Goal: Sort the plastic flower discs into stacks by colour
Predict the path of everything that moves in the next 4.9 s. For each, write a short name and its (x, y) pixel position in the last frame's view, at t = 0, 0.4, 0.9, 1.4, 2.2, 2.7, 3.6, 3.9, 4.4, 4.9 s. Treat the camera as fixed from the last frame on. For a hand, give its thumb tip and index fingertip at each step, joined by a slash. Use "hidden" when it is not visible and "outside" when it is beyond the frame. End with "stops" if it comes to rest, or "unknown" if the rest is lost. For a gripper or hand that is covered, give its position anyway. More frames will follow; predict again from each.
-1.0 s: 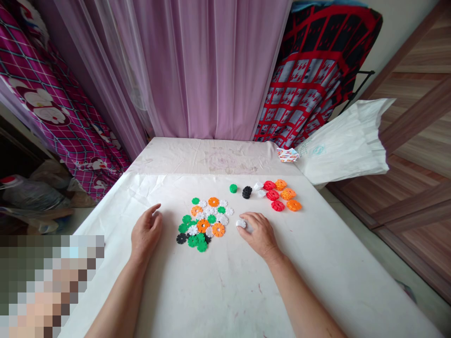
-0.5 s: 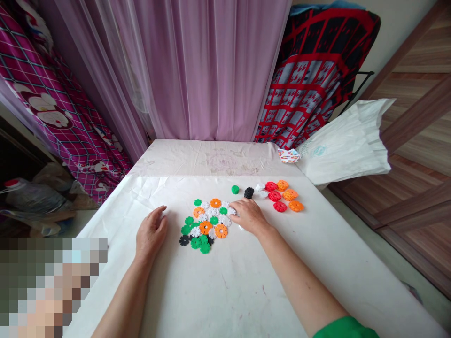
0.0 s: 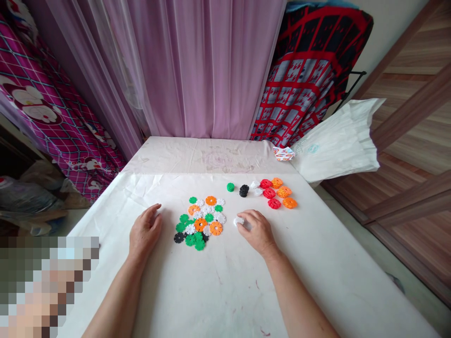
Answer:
white flower disc: (240, 220) (239, 220) (234, 212) (234, 212) (233, 213) (233, 213) hidden hidden hidden hidden
white flower disc: (222, 219) (222, 219) (222, 219) (222, 219) (222, 219) (222, 219) (220, 218) (218, 216) (234, 212) (235, 212)
right hand: (241, 222)/(237, 217) (240, 224)/(236, 217) (236, 215)/(233, 208) (236, 214)/(232, 209) (238, 211)/(235, 207) (236, 213)/(232, 211) (220, 218)/(217, 216) (218, 217)/(215, 214) (240, 210)/(238, 209) (235, 212)/(233, 211)

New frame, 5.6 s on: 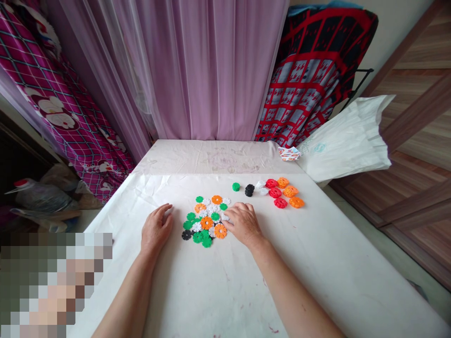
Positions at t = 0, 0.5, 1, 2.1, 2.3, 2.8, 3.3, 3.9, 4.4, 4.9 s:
orange flower disc: (221, 231) (221, 231) (221, 231) (230, 232) (233, 233) (233, 233) (233, 233) (234, 234) (233, 238) (264, 228)
white flower disc: (225, 216) (254, 206) (241, 211) (239, 210) (239, 210) hidden hidden hidden hidden hidden
white flower disc: (212, 231) (212, 231) (212, 231) (221, 228) (221, 228) (241, 209) stops
right hand: (225, 218)/(223, 217) (246, 204)/(244, 204) (241, 210)/(239, 211) (224, 234)/(223, 224) (224, 231)/(222, 225) (245, 212)/(244, 208) (244, 211)/(243, 208) (236, 237)/(235, 233) (234, 241)/(234, 236) (264, 232)/(260, 226)

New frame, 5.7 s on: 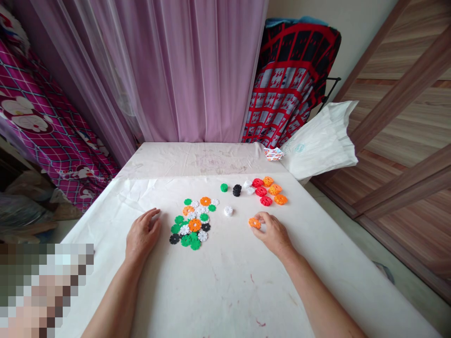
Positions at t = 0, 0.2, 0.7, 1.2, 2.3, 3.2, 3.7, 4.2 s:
orange flower disc: (254, 223) (256, 223) (257, 221) (289, 197) (279, 198) (279, 198) hidden hidden
orange flower disc: (205, 201) (205, 201) (205, 201) (205, 201) (205, 201) (237, 192) (283, 194) (280, 197)
right hand: (255, 227)/(255, 218) (255, 227)/(256, 214) (257, 224)/(257, 221) (290, 196)/(295, 199) (222, 206)/(217, 204) (243, 190)/(244, 190) (289, 195)/(288, 196) unknown

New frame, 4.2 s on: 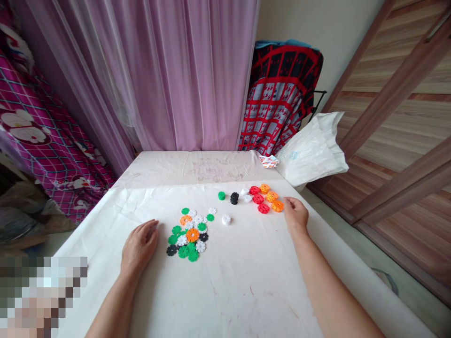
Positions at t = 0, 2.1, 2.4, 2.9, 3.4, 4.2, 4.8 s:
orange flower disc: (192, 236) (192, 236) (192, 236) (193, 236) (195, 231) (279, 203) (279, 203)

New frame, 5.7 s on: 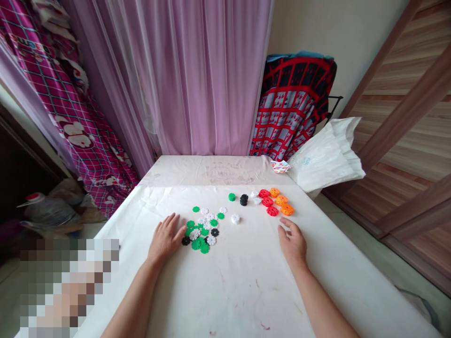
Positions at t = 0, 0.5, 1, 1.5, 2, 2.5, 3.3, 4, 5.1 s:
white flower disc: (211, 240) (211, 240) (211, 240) (220, 235) (235, 218) (235, 219) (236, 219) hidden hidden
white flower disc: (195, 234) (195, 234) (195, 234) (195, 234) (195, 234) (195, 234) (208, 228) (235, 218) (235, 219)
black flower disc: (185, 240) (193, 237) (199, 234) stops
bunch of green flower discs: (200, 245) (207, 239) (203, 239) (199, 238) (194, 237) (193, 242) (193, 242) (193, 242) hidden
left hand: (183, 228)/(179, 217) (216, 242)/(213, 221) (197, 238)/(201, 225) (199, 238)/(202, 227) (195, 237)/(197, 226) (185, 230)/(186, 223) (187, 231)/(190, 225) (188, 233)/(191, 225) (196, 238)/(201, 228)
right hand: (280, 227)/(280, 220) (268, 231)/(262, 226) (224, 243)/(218, 238) (221, 233)/(217, 229) (237, 219)/(234, 217) (236, 218)/(233, 218) (208, 230)/(207, 229) (236, 218)/(235, 217) (209, 231)/(207, 228)

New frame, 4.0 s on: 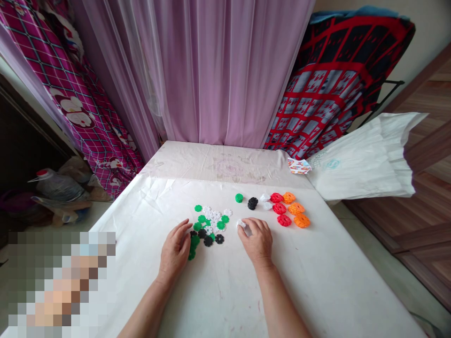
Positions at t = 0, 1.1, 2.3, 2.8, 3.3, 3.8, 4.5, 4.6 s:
white flower disc: (212, 237) (211, 232) (241, 225) (242, 224) (241, 226) (241, 226) hidden hidden
white flower disc: (228, 213) (228, 213) (228, 213) (228, 213) (228, 211) (236, 209) (240, 226) (240, 226)
left hand: (187, 235)/(192, 226) (196, 240)/(202, 229) stops
right hand: (242, 224)/(240, 221) (210, 234)/(208, 230) (241, 228)/(235, 221) (240, 228)/(238, 223) (235, 214)/(226, 210) (237, 213)/(233, 208) (244, 224)/(239, 214) (240, 221)/(235, 215)

